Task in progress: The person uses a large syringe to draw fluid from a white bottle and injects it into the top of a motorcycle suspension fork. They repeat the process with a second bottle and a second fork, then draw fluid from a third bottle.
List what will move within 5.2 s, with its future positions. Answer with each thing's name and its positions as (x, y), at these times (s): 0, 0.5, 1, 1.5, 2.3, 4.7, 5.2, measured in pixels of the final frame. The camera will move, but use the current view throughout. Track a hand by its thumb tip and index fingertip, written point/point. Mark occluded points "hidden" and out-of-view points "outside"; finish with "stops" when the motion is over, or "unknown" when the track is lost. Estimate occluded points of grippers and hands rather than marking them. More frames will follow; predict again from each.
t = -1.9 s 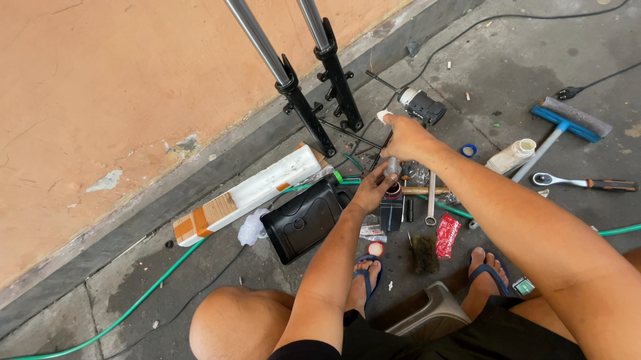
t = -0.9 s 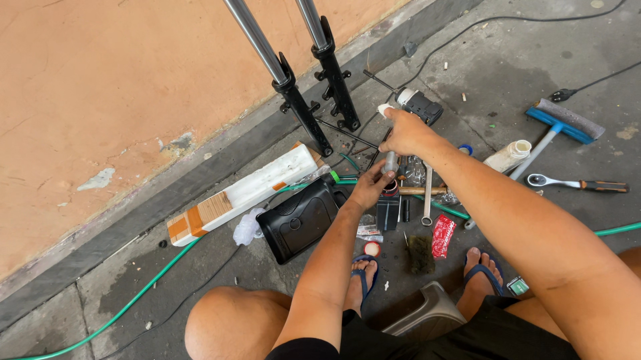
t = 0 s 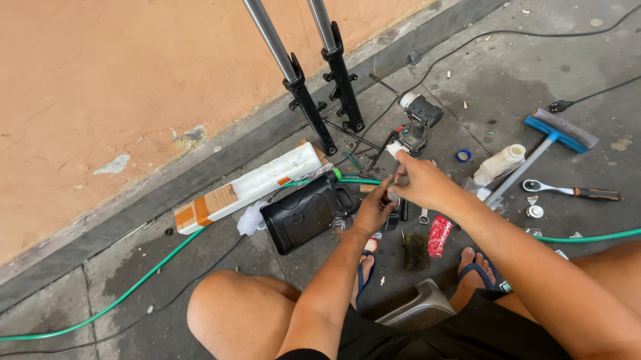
large clear syringe with tube: (396, 192) (423, 173) (441, 167) (463, 154) (496, 132) hidden hidden
chrome and black suspension fork: (335, 62) (335, 62) (335, 62) (335, 62) (335, 62) outside outside
left hand: (397, 204)/(392, 175) (403, 188)/(405, 169) (390, 195)/(392, 185) (395, 192)/(400, 191) (410, 182)/(414, 182) outside outside
right hand: (393, 189)/(398, 171) (439, 174)/(448, 142) (463, 156)/(479, 129) (496, 138)/(522, 121) (535, 112)/(566, 107) unknown

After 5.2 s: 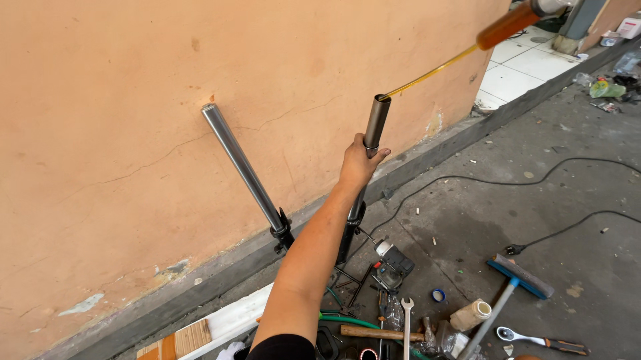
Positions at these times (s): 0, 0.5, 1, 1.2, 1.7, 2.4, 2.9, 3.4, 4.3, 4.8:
large clear syringe with tube: hidden (430, 43) (358, 71) (339, 85) (321, 86) (328, 93) (322, 97) (322, 95) (329, 74) (318, 80)
chrome and black suspension fork: (360, 195) (356, 198) (342, 210) (341, 212) (336, 215) (338, 225) (337, 228) (335, 228) (337, 216) (334, 202)
left hand: (390, 152)/(369, 146) (383, 150)/(365, 141) (362, 129)/(337, 112) (350, 123)/(336, 108) (339, 122)/(335, 111) (345, 124)/(342, 112) (342, 125)/(339, 112) (338, 121)/(336, 111) (336, 101)/(331, 95) (330, 106)/(326, 99)

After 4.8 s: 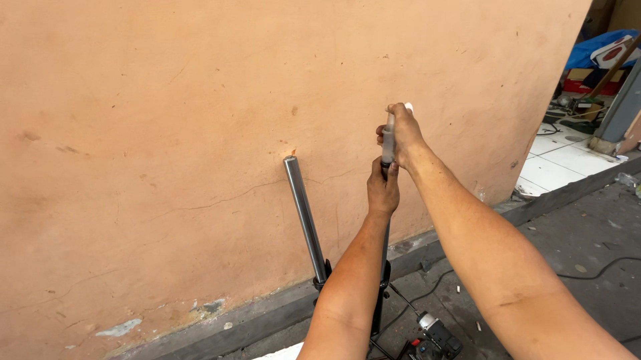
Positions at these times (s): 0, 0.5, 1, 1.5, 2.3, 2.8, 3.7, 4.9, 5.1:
large clear syringe with tube: (388, 142) (385, 146) (385, 148) (386, 157) (384, 120) (378, 129) (375, 108) outside outside
chrome and black suspension fork: (386, 250) (383, 252) (383, 251) (385, 253) (361, 247) (353, 242) (354, 241) (369, 309) (369, 309)
left hand: (394, 163)/(389, 159) (393, 163)/(387, 159) (392, 164)/(388, 159) (392, 167)/(388, 161) (365, 185)/(356, 184) (352, 182)/(341, 181) (345, 177)/(329, 172) outside outside
right hand: (388, 105)/(389, 111) (383, 115)/(387, 112) (383, 117)/(384, 121) (386, 118)/(389, 115) (381, 128)/(393, 106) (381, 138)/(385, 119) (382, 115)/(384, 97) outside outside

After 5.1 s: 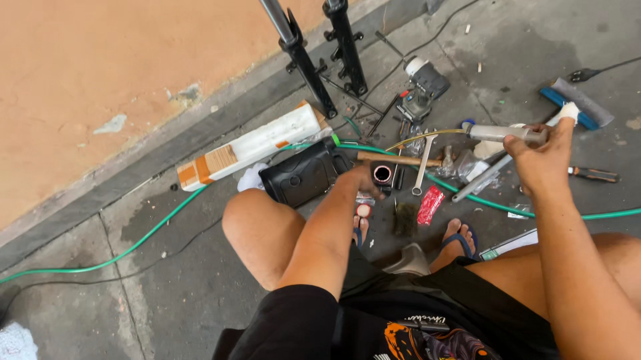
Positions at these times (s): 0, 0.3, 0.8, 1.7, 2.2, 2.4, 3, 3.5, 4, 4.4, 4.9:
large clear syringe with tube: (501, 134) (461, 161) (413, 169) (414, 169) (423, 168) (427, 168) (436, 167) (437, 166) (435, 164) (437, 164) (432, 169)
black Motul oil bottle: (384, 178) (384, 183) (401, 185) (387, 201) (391, 201) (391, 200) (393, 203) stops
left hand: (383, 197)/(367, 159) (400, 192)/(366, 171) (402, 193)/(399, 159) (394, 198)/(407, 165) (397, 195)/(416, 162) (398, 193)/(419, 162) (404, 195)/(427, 165) (404, 194)/(428, 164) (402, 193)/(426, 162) stops
right hand: (509, 135)/(542, 130) (463, 171)/(479, 153) (419, 176)/(422, 161) (416, 178)/(410, 159) (427, 161)/(428, 125) (430, 164)/(433, 122) (442, 161)/(439, 121) (443, 162)/(443, 119) (440, 157)/(440, 117) (438, 160)/(442, 116) (433, 170)/(436, 118)

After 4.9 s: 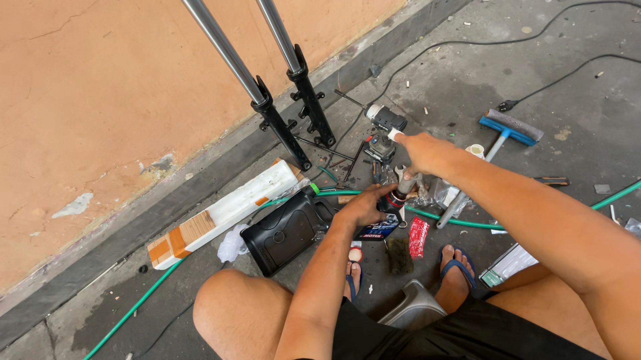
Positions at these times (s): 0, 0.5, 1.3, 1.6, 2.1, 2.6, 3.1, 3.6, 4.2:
large clear syringe with tube: (408, 182) (409, 181) (413, 179) (417, 180) (418, 180) (406, 156) (412, 137) (423, 111) (429, 113)
black Motul oil bottle: (380, 222) (377, 220) (379, 213) (381, 213) (382, 214) (388, 210) (402, 204) (410, 194) (414, 196)
left hand: (384, 217)/(397, 184) (381, 218)/(396, 185) (385, 212)/(400, 178) (386, 213)/(403, 178) (386, 213)/(402, 179) (394, 208)/(399, 167) (401, 200)/(404, 152) (409, 186)/(414, 134) (414, 189)/(419, 138)
right hand: (408, 183)/(400, 139) (417, 168)/(405, 141) (418, 177)/(411, 148) (419, 176)/(418, 151) (418, 172)/(418, 151) (406, 145)/(421, 126) (419, 107)/(423, 100) (430, 63)/(431, 49) (444, 54)/(438, 55)

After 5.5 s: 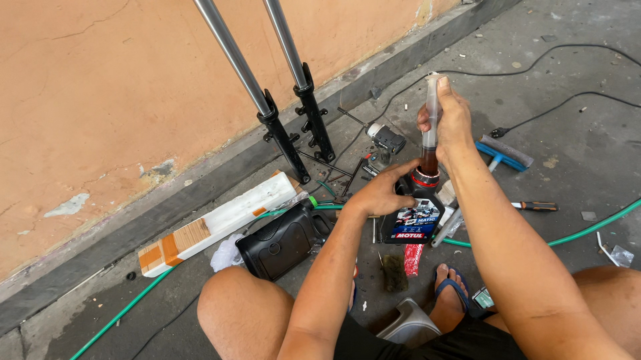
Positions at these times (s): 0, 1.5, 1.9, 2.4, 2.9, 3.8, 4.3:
large clear syringe with tube: (430, 130) (430, 132) (430, 132) (430, 132) (406, 144) (377, 202) (383, 207)
black Motul oil bottle: (414, 215) (415, 217) (415, 218) (416, 218) (396, 202) (357, 224) (366, 228)
left hand: (416, 204)/(420, 159) (418, 208)/(423, 161) (419, 208)/(425, 161) (419, 209)/(425, 163) (396, 202)/(398, 159) (365, 236)/(352, 209) (382, 240)/(357, 217)
right hand: (442, 78)/(429, 95) (433, 79)/(438, 80) (441, 74)/(436, 86) (441, 74)/(431, 86) (394, 130)/(408, 102) (365, 208)/(366, 194) (373, 215)/(369, 195)

